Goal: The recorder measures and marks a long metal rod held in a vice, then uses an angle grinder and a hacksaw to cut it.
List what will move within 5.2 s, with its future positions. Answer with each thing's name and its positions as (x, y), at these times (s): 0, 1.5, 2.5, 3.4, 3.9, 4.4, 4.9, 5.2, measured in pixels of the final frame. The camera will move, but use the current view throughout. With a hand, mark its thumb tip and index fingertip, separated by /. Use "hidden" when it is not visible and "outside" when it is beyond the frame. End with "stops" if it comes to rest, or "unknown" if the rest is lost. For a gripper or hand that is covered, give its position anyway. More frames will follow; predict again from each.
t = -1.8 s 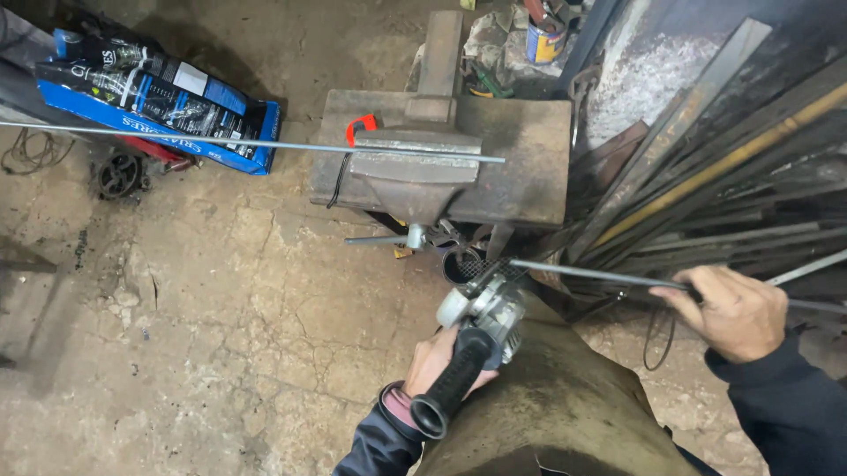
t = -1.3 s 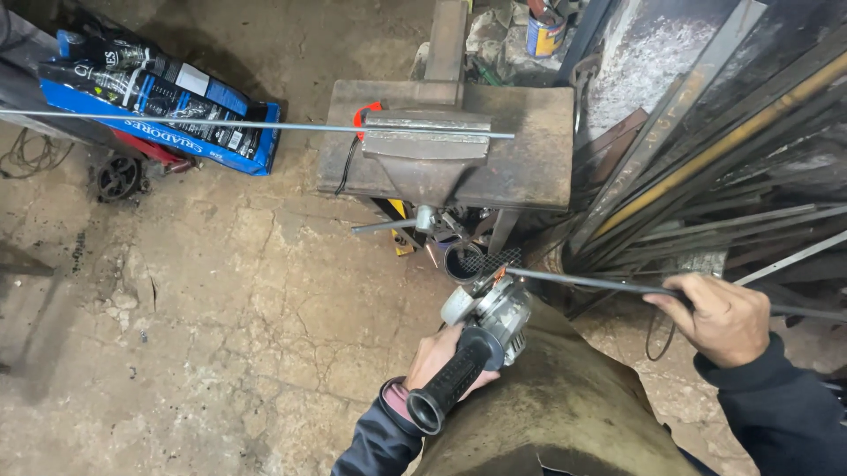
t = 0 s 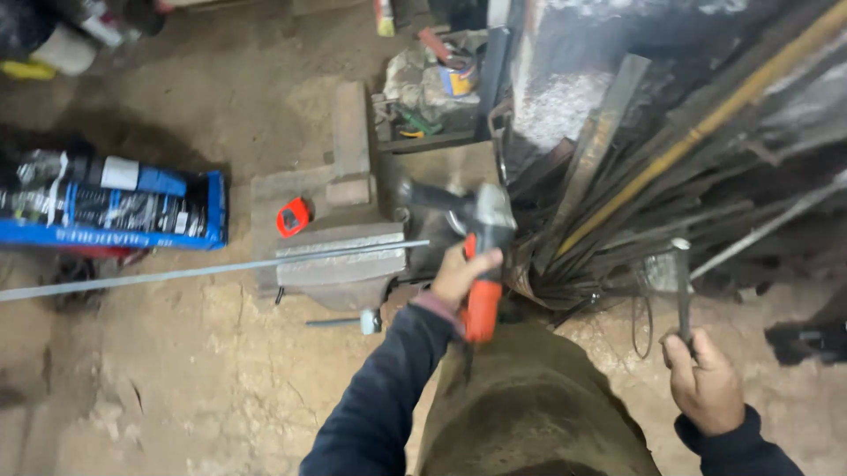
orange and grey angle grinder: (487, 258) (485, 189) (439, 199) stops
long metal rod: (218, 268) (218, 268) (218, 268) (203, 280) (246, 280) (295, 280) (352, 280) (380, 253)
steel vice handle: (344, 321) (344, 321) (344, 321) (447, 314) (412, 307) (381, 316) (271, 338) (271, 338)
left hand: (499, 258)/(497, 249) (493, 222)/(453, 204) (268, 442)/(267, 407) (98, 302)/(99, 301) unknown
right hand: (669, 340)/(668, 338) (594, 378)/(601, 367) (382, 395)/(391, 368) (439, 299)/(440, 298) (452, 300)/(442, 310) (438, 298)/(446, 318) (475, 251)/(468, 246) (377, 253)/(407, 233)

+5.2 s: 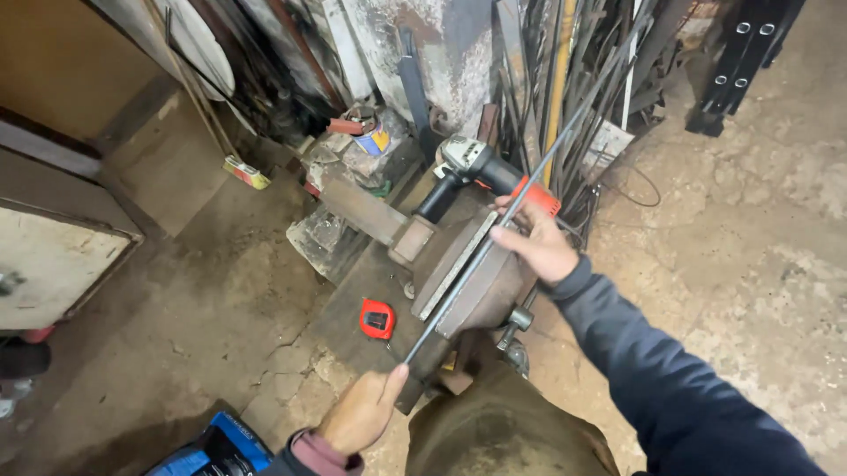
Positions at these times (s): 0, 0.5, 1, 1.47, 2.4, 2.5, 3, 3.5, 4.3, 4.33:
long metal rod: (483, 247) (487, 231) (484, 236) (484, 237) (465, 232) (461, 230) (468, 234) stops
red tape measure: (377, 319) (377, 319) (377, 319) (377, 319) (377, 319) (377, 319) (367, 309) (345, 321) (566, 287) (563, 287)
steel vice handle: (520, 321) (520, 321) (520, 321) (520, 321) (503, 318) (491, 325) (495, 332) stops
left hand: (403, 373)/(385, 405) (429, 329)/(409, 366) (427, 331)/(407, 363) (431, 317)/(418, 355) (417, 306)/(394, 341) (414, 306)/(392, 343) (375, 339)/(349, 305) (359, 335)/(332, 300) (565, 304)/(543, 259) (557, 302)/(539, 260)
right hand: (500, 229)/(499, 205) (488, 222)/(492, 208) (485, 223)/(490, 204) (488, 220)/(496, 202) (493, 353)/(493, 339) (476, 377)/(464, 361) (493, 393)/(488, 373) (500, 397)/(500, 386) (586, 258)/(577, 265) (584, 255)/(579, 261)

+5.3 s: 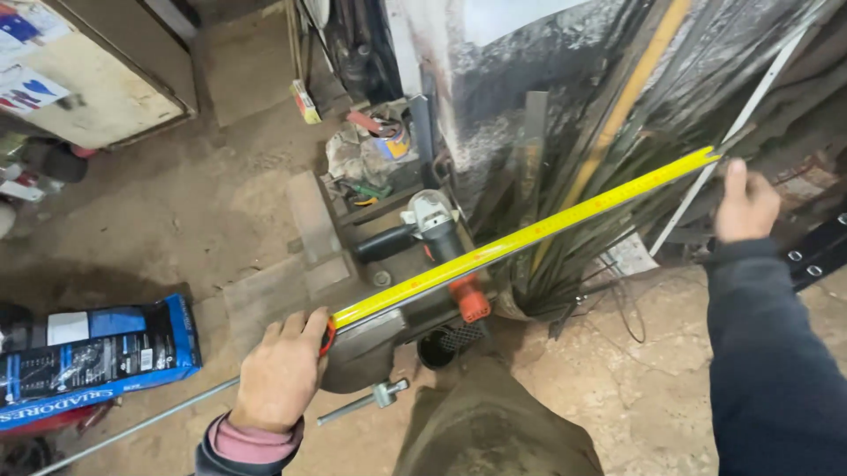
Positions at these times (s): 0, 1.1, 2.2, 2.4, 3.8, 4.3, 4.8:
red tape measure: (322, 336) (300, 345) (286, 352) (278, 359) (288, 356) stops
hacksaw with yellow handle: hidden hidden (610, 284) (674, 355) (439, 326) stops
left hand: (324, 350)/(324, 314) (313, 358)/(316, 331) (292, 362)/(295, 348) (283, 364)/(285, 351) (291, 367)/(293, 356) stops
right hand: (719, 169)/(708, 184) (396, 272)/(396, 262) (615, 310)/(616, 302) (716, 356)/(705, 352) (466, 367)/(457, 385) stops

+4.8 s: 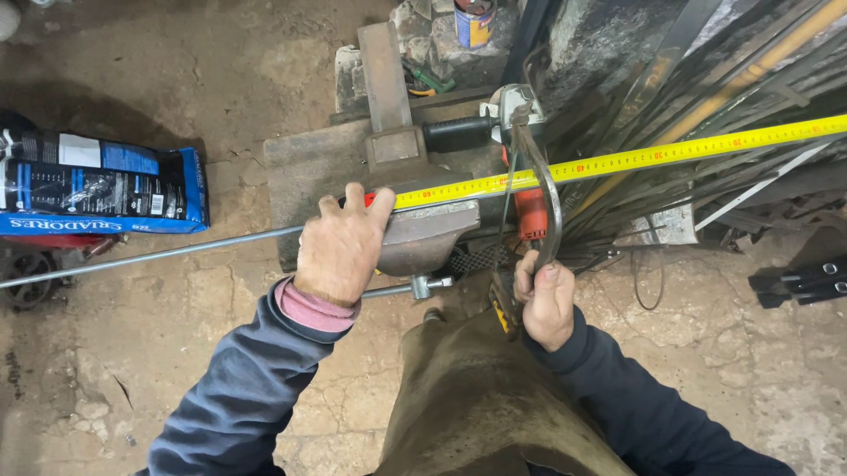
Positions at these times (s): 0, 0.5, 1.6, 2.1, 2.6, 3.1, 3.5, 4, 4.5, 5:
red tape measure: (369, 202) (370, 201) (371, 199) (372, 200) (389, 155) (323, 142) (332, 189) stops
hacksaw with yellow handle: (531, 222) (530, 222) (530, 223) (530, 223) (529, 230) (531, 228) (532, 227) (534, 204) (543, 247) (526, 262)
left hand: (365, 218)/(371, 206) (366, 218)/(371, 207) (366, 215)/(371, 204) (368, 216)/(373, 205) (388, 170)/(402, 148) (335, 154)/(302, 118) (341, 198)/(322, 157) (453, 303)/(438, 294) (547, 395)/(515, 354) (556, 423)/(533, 416)
right hand: (554, 269)/(525, 289) (552, 268)/(524, 289) (551, 268)/(525, 289) (551, 268)/(525, 290) (547, 273)/(522, 293) (545, 272)/(525, 296) (544, 271)/(525, 296) (563, 252)/(541, 278) (576, 200)/(558, 247) (544, 147)/(534, 175)

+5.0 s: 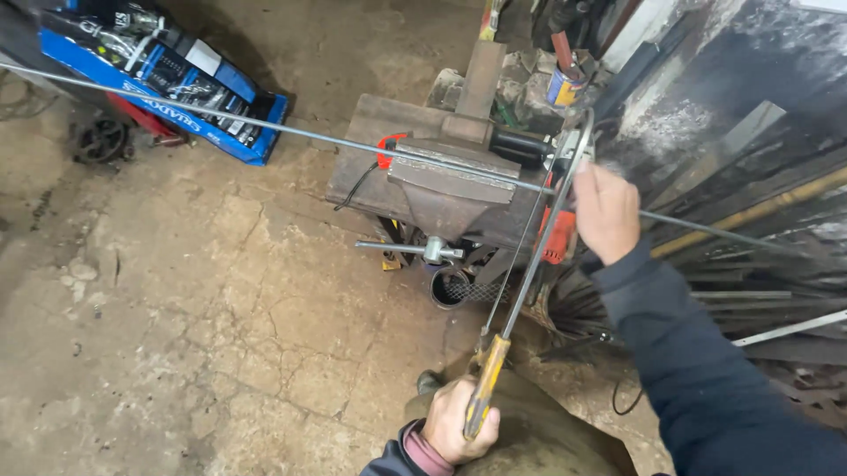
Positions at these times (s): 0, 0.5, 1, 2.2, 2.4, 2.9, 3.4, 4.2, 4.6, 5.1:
orange and grey angle grinder: (565, 196) (565, 196) (565, 196) (565, 196) (565, 196) (574, 203) (546, 313) (525, 306) (537, 279) (535, 279)
hacksaw with yellow handle: (529, 264) (543, 256) (551, 243) (595, 236) (591, 213) (583, 194) (602, 157) stops
left hand: (497, 414)/(479, 400) (520, 409)/(494, 423) (534, 380)/(519, 382) (507, 336)/(499, 326) (546, 290)/(534, 275) (596, 214)/(551, 199) (547, 344)/(528, 301) (516, 361)/(510, 327) (528, 322)/(519, 302) (539, 328)/(517, 308)
right hand: (582, 167)/(565, 193) (548, 192)/(557, 202) (548, 197)/(555, 204) (574, 262)/(576, 266) (572, 233)/(571, 232) (570, 246)/(573, 233) (621, 297)/(622, 289) (497, 393)/(514, 366) (517, 353)/(533, 340) (529, 338)/(545, 327)

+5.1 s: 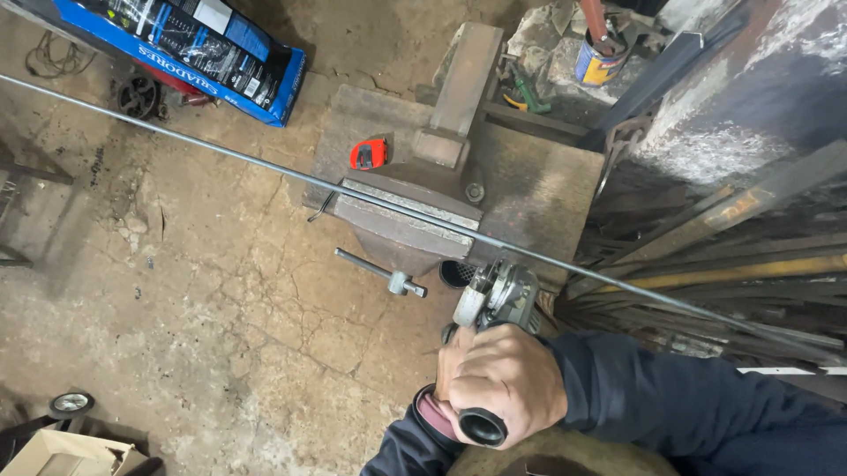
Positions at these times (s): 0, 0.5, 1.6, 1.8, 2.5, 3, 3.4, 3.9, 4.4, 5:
orange and grey angle grinder: (496, 324) (498, 320) (501, 306) stops
left hand: (506, 364)/(488, 335) (506, 362)/(493, 314) (528, 345)/(489, 307) (529, 345)/(494, 306) (528, 341)/(493, 305) (534, 339)/(506, 307) (527, 342)/(487, 291) (531, 342)/(499, 306) (534, 340)/(501, 302) (532, 339)/(504, 301)
right hand: (458, 418)/(478, 409) (460, 405)/(480, 401) (660, 295)/(692, 308) stops

